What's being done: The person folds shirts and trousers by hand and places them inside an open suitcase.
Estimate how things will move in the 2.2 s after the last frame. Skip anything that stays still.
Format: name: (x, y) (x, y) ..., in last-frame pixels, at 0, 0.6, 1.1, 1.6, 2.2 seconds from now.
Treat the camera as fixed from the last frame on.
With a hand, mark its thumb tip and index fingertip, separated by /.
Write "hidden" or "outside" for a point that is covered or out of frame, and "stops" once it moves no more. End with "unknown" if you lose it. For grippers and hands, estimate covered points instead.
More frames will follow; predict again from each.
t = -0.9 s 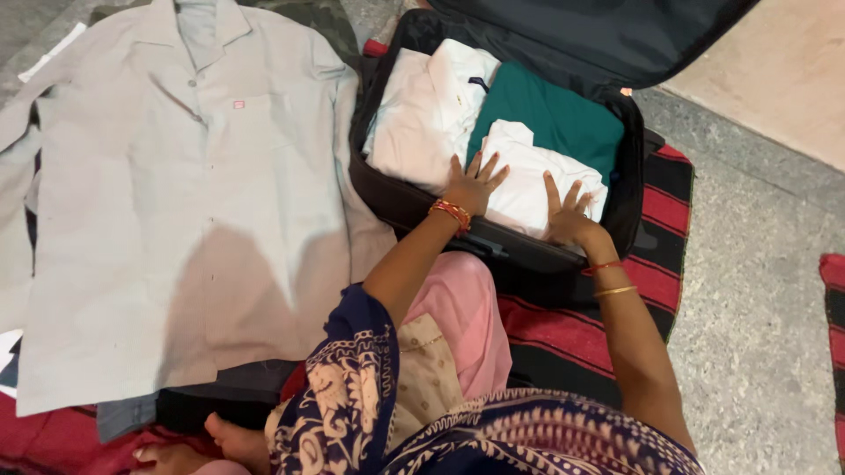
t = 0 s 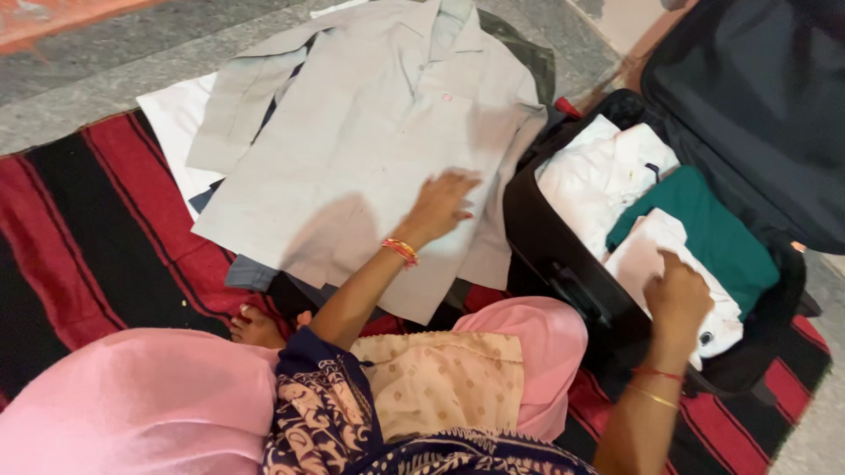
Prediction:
left hand: (472, 216)/(478, 180) (358, 206)/(349, 203) (409, 250)/(403, 238) (361, 207)/(352, 199) (367, 206)/(362, 206)
right hand: (659, 278)/(662, 251) (414, 233)/(411, 214) (413, 214)/(413, 222) (410, 224)/(413, 226) (399, 216)/(401, 217)

